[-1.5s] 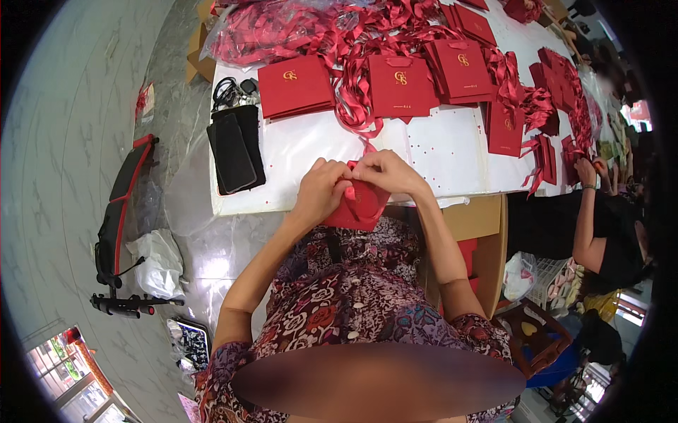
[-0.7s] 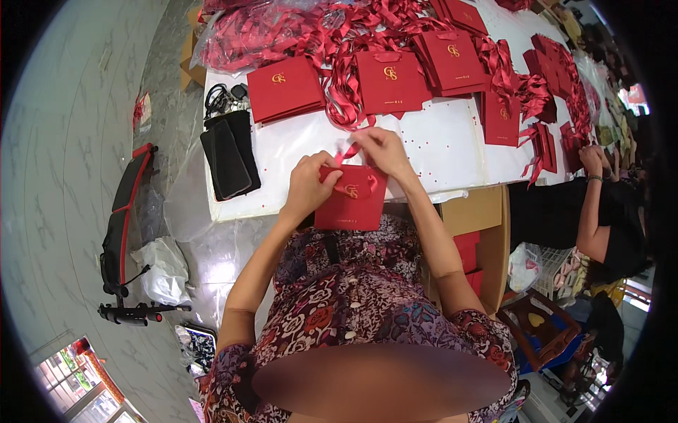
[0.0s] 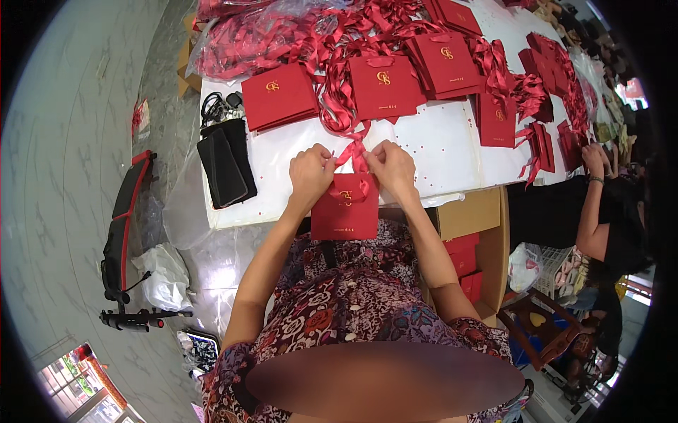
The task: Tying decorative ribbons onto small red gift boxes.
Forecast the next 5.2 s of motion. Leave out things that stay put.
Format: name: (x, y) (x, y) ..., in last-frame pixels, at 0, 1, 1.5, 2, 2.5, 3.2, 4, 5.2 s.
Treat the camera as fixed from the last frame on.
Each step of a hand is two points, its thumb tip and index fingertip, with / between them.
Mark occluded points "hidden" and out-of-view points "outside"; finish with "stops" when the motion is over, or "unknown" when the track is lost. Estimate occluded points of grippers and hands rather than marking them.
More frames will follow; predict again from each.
red paper gift bag with gold logo: (345, 206) (360, 191) (371, 198) (368, 118) (385, 85) stops
red paper gift bag with gold logo: (278, 95) (278, 95) (278, 95) (278, 95) (278, 95) (278, 92) (316, 172) (334, 191)
red satin ribbon: (358, 174) (370, 174) (392, 142) (370, 74) (386, 48) stops
red satin ribbon: hidden hidden hidden hidden hidden (339, 128) (381, 175) (433, 214)
left hand: (335, 158)/(325, 156) (344, 165)/(340, 148) (356, 193)/(353, 169) (355, 114)/(345, 93) (331, 141)/(323, 117) (290, 125)/(290, 95) (311, 202)/(327, 185) (341, 181)/(335, 154)
right hand: (367, 154)/(378, 159) (380, 142)/(379, 145) (401, 110)/(399, 113) (395, 134)/(406, 112) (393, 100)/(417, 82) (345, 146)/(342, 130) (389, 174)/(390, 170) (430, 191)/(428, 201)

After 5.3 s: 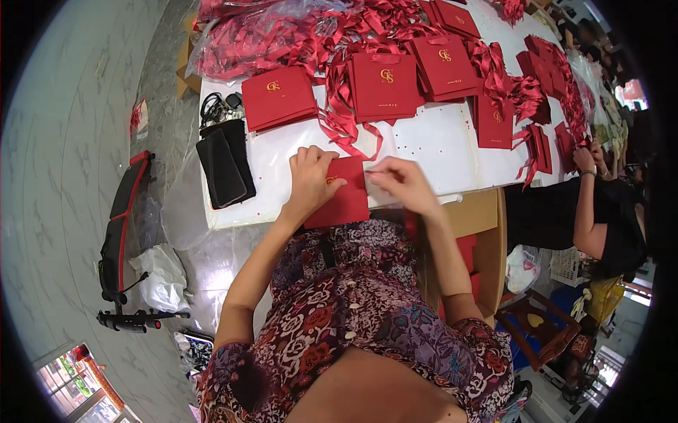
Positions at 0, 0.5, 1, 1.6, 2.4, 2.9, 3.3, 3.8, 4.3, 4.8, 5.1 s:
red paper gift bag with gold logo: (336, 191) (335, 195) (334, 194) (325, 192) (333, 190) (331, 181) (337, 177) (337, 177) (342, 181) (345, 189) (358, 191)
red satin ribbon: (408, 211) (364, 181) (360, 179) (355, 187) (360, 166) (364, 164) (364, 166) (367, 151) (378, 148) stops
left hand: (341, 182)/(336, 156) (343, 176)/(343, 162) (342, 177)/(346, 166) (343, 177)/(349, 171) (346, 174)/(342, 167) (336, 150)/(329, 143) (359, 188)/(358, 179) (337, 167)/(336, 162) (326, 165)/(320, 145) (329, 166)/(327, 157) (330, 168)/(328, 160)
right hand: (375, 176)/(378, 182) (351, 173)/(360, 176) (350, 176)/(359, 175) (358, 167)/(357, 167) (373, 135)/(372, 136) (360, 164)/(365, 166) (368, 143)/(374, 146) (336, 181)/(338, 165) (350, 166)/(354, 163) (340, 166)/(345, 163) (344, 164)/(350, 161)

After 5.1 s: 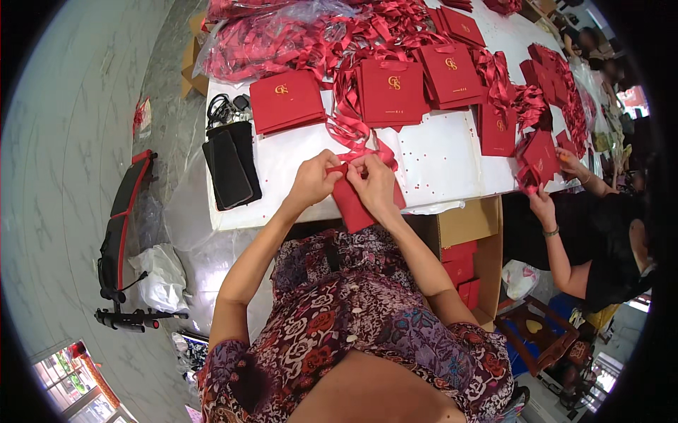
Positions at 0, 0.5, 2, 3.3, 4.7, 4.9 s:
red paper gift bag with gold logo: (363, 196) (365, 189) (355, 202) (344, 210) (347, 196) (314, 188)
red satin ribbon: (381, 155) (381, 153) (366, 200) (353, 181) (394, 154) (353, 142)
left hand: (336, 173)/(334, 165) (336, 170)/(338, 163) (350, 182)/(349, 175) (345, 156)/(338, 157) (339, 207)/(338, 191) (309, 207)/(310, 182)
right hand: (350, 169)/(356, 166) (350, 173)/(356, 170) (354, 170)/(353, 173) (350, 153)/(355, 154) (402, 131)/(395, 134) (393, 135)/(393, 136)

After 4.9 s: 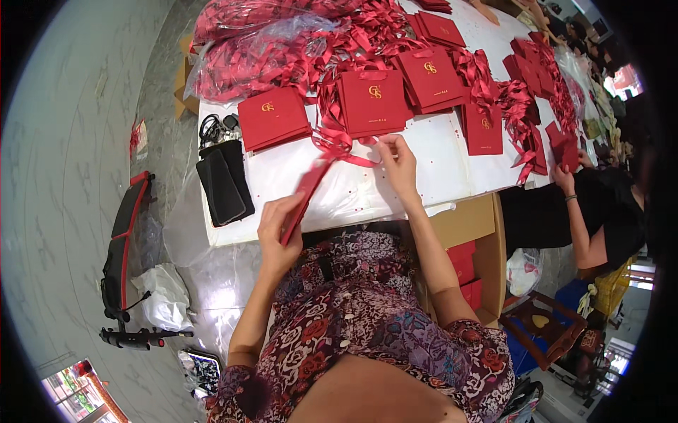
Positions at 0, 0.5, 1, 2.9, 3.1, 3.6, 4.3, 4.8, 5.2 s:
red paper gift bag with gold logo: (304, 199) (320, 199) (319, 201) (332, 211) (331, 210) (333, 207) (328, 204) stops
red satin ribbon: (331, 151) (313, 148) (323, 151) stops
red satin ribbon: (359, 161) (363, 171) (355, 184) (353, 183) (376, 221) (359, 198) (358, 174) (340, 175) (341, 181)
left hand: (301, 218)/(300, 194) (347, 222)/(343, 193) (355, 189)/(361, 189) (336, 188)/(337, 179) (339, 190)/(340, 182) (352, 193)/(351, 186) (335, 179)/(328, 172) (332, 167)/(338, 177) (341, 181)/(343, 178)
right hand: (380, 143)/(380, 144) (377, 172)/(377, 168) (360, 193)/(361, 186) (343, 187)/(351, 183) (351, 183)/(358, 177) (352, 170)/(353, 176) (371, 181)/(371, 170) (324, 215)/(335, 211) (344, 174)/(342, 168)

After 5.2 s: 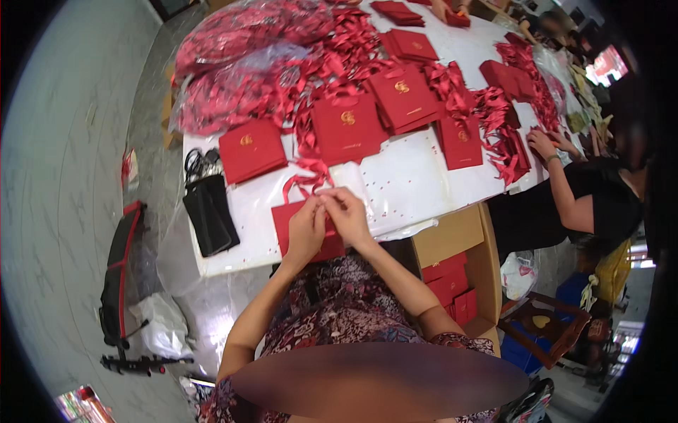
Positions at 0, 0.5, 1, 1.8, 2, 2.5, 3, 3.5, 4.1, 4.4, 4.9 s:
red paper gift bag with gold logo: (307, 231) (307, 231) (309, 233) (322, 232) (322, 234) (335, 232) (330, 235) (319, 236) stops
red satin ribbon: (297, 181) (297, 181) (297, 181) (297, 181) (297, 181) (297, 181) (297, 181) (303, 182) (310, 182) (310, 182) (316, 180)
red satin ribbon: (323, 206) (321, 218) (314, 205) (314, 207) (317, 207) (314, 210) (328, 232) (337, 232) (326, 224) stops
left hand: (322, 207)/(324, 203) (330, 218)/(330, 213) (294, 219)/(286, 203) (305, 214)/(306, 207) (306, 215)/(308, 210) (308, 213)/(306, 207) (307, 213)/(302, 207) (309, 214)/(306, 212) (307, 197)/(297, 192) (307, 198)/(299, 193) (312, 194)/(311, 194)
right hand: (325, 199)/(322, 194) (331, 202)/(330, 197) (308, 213)/(307, 206) (314, 215)/(318, 212) (311, 216)/(317, 213) (313, 217)/(318, 215) (312, 205)/(314, 201) (306, 205)/(307, 207) (318, 190)/(328, 189) (321, 192)/(329, 190) (319, 191)/(319, 187)

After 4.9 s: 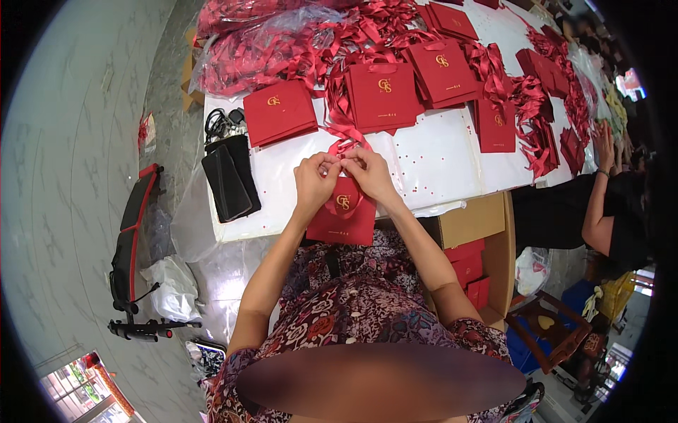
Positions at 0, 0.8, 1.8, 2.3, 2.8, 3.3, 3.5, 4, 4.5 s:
red paper gift bag with gold logo: (341, 211) (360, 213) (375, 98) (360, 101) (370, 99) stops
red paper gift bag with gold logo: (279, 110) (279, 110) (279, 110) (279, 110) (279, 110) (279, 110) (279, 110) (274, 114) (262, 115)
red satin ribbon: (342, 149) (368, 148) hidden hidden hidden hidden hidden hidden hidden
red satin ribbon: (350, 198) (385, 154) (374, 61) (360, 59) stops
left hand: (336, 164)/(335, 164) (353, 203)/(344, 165) (364, 97)/(339, 70) (363, 108)/(340, 84) (401, 85)/(392, 69) (416, 82)/(406, 71) (396, 102)/(391, 75) (288, 148)/(265, 110) (289, 153)/(263, 114)
right hand: (344, 161)/(344, 158) (382, 122)/(379, 120) (385, 102)/(392, 79) (368, 91)/(374, 72) (378, 92)/(384, 71) (416, 78)/(429, 60) (411, 76)/(425, 59) (428, 78)/(438, 65) (346, 162)/(343, 150)

